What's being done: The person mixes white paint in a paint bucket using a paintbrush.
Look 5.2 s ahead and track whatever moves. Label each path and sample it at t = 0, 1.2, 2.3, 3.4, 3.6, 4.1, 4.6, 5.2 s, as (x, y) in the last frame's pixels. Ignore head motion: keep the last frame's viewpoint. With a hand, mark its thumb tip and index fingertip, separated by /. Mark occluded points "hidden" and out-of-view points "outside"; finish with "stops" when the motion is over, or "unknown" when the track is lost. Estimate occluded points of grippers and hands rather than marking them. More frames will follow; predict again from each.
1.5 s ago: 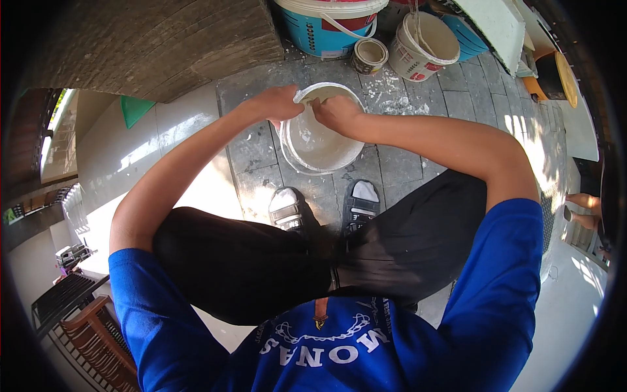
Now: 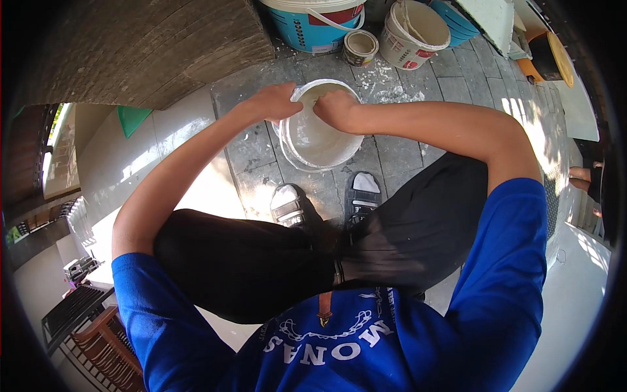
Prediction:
paintbrush with red-tipped handle: (315, 101) (319, 132) (308, 119) (315, 112) (316, 108) (314, 101) (311, 122) (318, 132)
right hand: (329, 116)/(328, 115) (332, 129)/(330, 125) (324, 126)/(321, 122) (326, 107)/(337, 104) (329, 97)/(338, 95) (327, 100)/(329, 95) (326, 125)/(325, 119) (325, 126)/(329, 121)

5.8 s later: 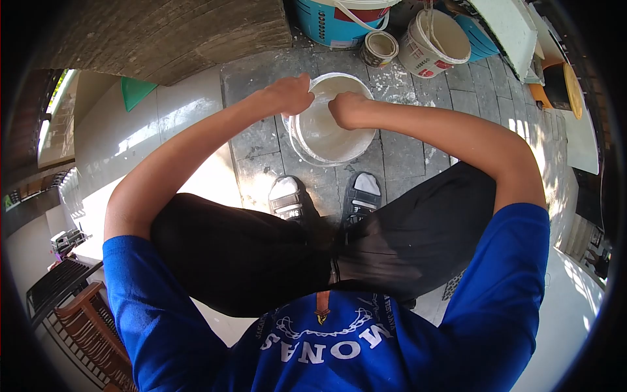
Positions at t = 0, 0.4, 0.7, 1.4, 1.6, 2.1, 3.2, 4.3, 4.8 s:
paintbrush with red-tipped handle: (330, 124) (330, 122) (331, 121) hidden hidden hidden hidden (323, 110) (326, 112)
right hand: (342, 120)/(342, 113) (340, 116)/(340, 110) (340, 117)/(341, 113) (336, 118)/(341, 111) (341, 118)/(342, 111) (334, 114)/(342, 106) (339, 114)/(339, 112) (333, 118)/(334, 116) (324, 122)/(328, 117)

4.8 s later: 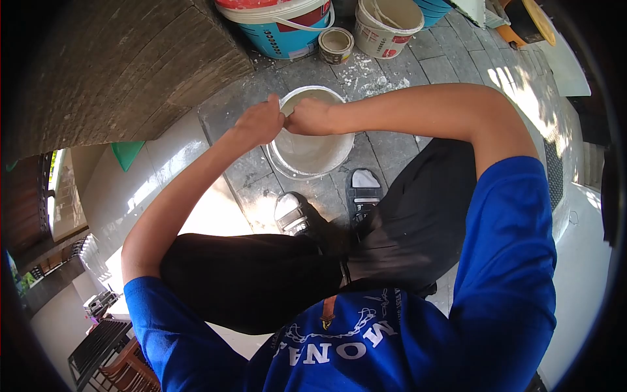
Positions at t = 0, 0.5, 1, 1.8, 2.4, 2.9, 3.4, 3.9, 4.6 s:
white paint bucket: (310, 132) (310, 131) (311, 131) (304, 130) (303, 132) (304, 130) (308, 129) (305, 128) (283, 129)
paintbrush with red-tipped handle: (298, 124) (302, 124) (306, 130) (312, 139) (291, 127) (299, 129) (307, 130) (305, 123) (303, 111)
left hand: (279, 115)/(270, 108) (278, 113)/(269, 107) (280, 113)/(270, 108) (272, 114)/(267, 107) (271, 115)/(266, 108) (273, 112)/(266, 105) (277, 114)/(267, 107) (272, 112)/(265, 105) (251, 124)/(247, 126)
right hand: (299, 134)/(301, 128) (320, 132)/(316, 127) (324, 130)/(318, 123) (322, 133)/(322, 130) (304, 126)/(305, 123) (318, 126)/(316, 122) (314, 129)/(314, 122) (318, 117)/(315, 114) (320, 106)/(326, 104)

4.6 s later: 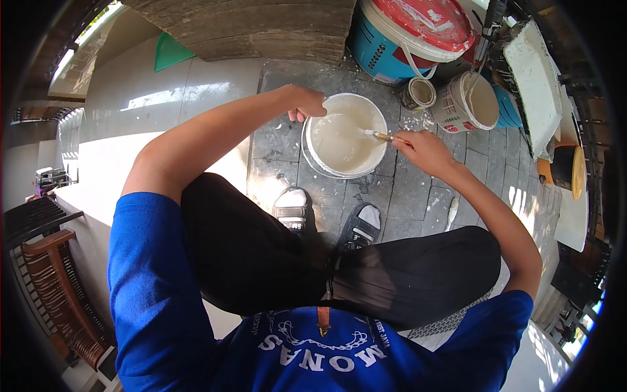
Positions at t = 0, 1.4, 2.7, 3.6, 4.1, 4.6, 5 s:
white paint bucket: (344, 135) (341, 136) (354, 154) (357, 158) (361, 160) stops
paintbrush with red-tipped handle: (379, 136) (348, 138) (355, 158) (354, 145) (353, 139) (349, 147) hidden
left hand: (322, 113)/(312, 111) (321, 110)/(322, 107) (338, 132)/(324, 139) (343, 138)/(326, 144) (346, 138)/(329, 143) stops
right hand: (398, 144)/(400, 145) (358, 142)/(365, 136) (359, 158)/(365, 154) (365, 146)/(367, 143) (365, 150)/(365, 146) stops

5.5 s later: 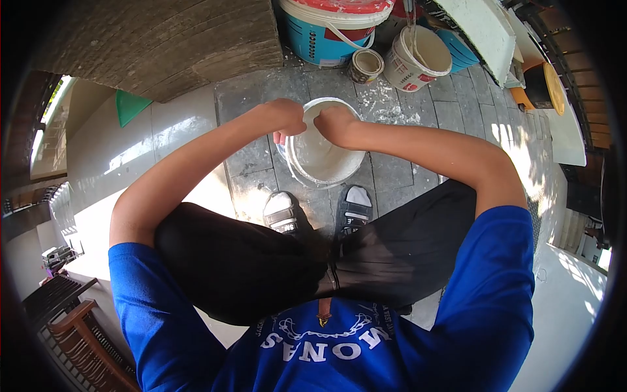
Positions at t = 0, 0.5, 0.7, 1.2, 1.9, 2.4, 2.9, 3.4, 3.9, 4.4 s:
paintbrush with red-tipped handle: hidden hidden (312, 140) (312, 133) (323, 148) (317, 149) (318, 147) (318, 146) stops
right hand: (329, 135)/(327, 131) (318, 129)/(320, 128) (322, 138)/(323, 136) (326, 138)/(326, 135) (332, 148)/(333, 139) (331, 150)/(331, 143) (328, 135)/(331, 133) (320, 140)/(328, 135) (327, 142)/(329, 135) (336, 154)/(331, 149)

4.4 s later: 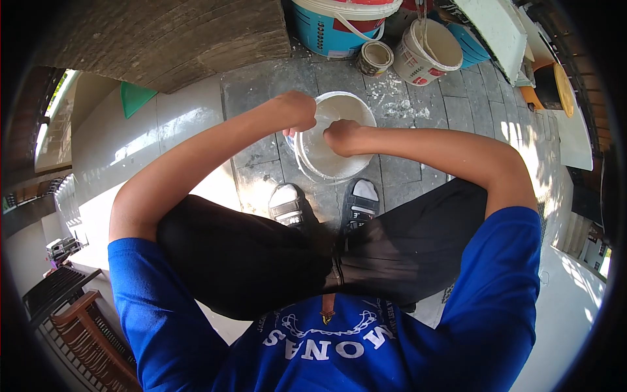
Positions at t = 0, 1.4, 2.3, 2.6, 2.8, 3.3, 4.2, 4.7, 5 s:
white paint bucket: (334, 137) (338, 136) (338, 138) (336, 137) (335, 136) (333, 134) (311, 126) stops
paintbrush with red-tipped handle: (325, 134) (316, 132) hidden hidden hidden (324, 126) (316, 108) (320, 110) (326, 109)
left hand: (300, 120)/(294, 129) (308, 120)/(295, 126) (309, 122)/(297, 123) (305, 120)/(296, 121) (304, 121)/(293, 124) (301, 119)/(293, 122) (278, 115)/(271, 123) (278, 110)/(270, 118) (277, 113)/(271, 115)
right hand: (344, 146)/(339, 141) (335, 142)/(333, 136) (341, 142)/(341, 136) (340, 138)/(335, 131) (339, 138)/(332, 130) (347, 140)/(346, 133) (330, 110)/(338, 104) (333, 109)/(334, 104) (338, 93)/(345, 98)

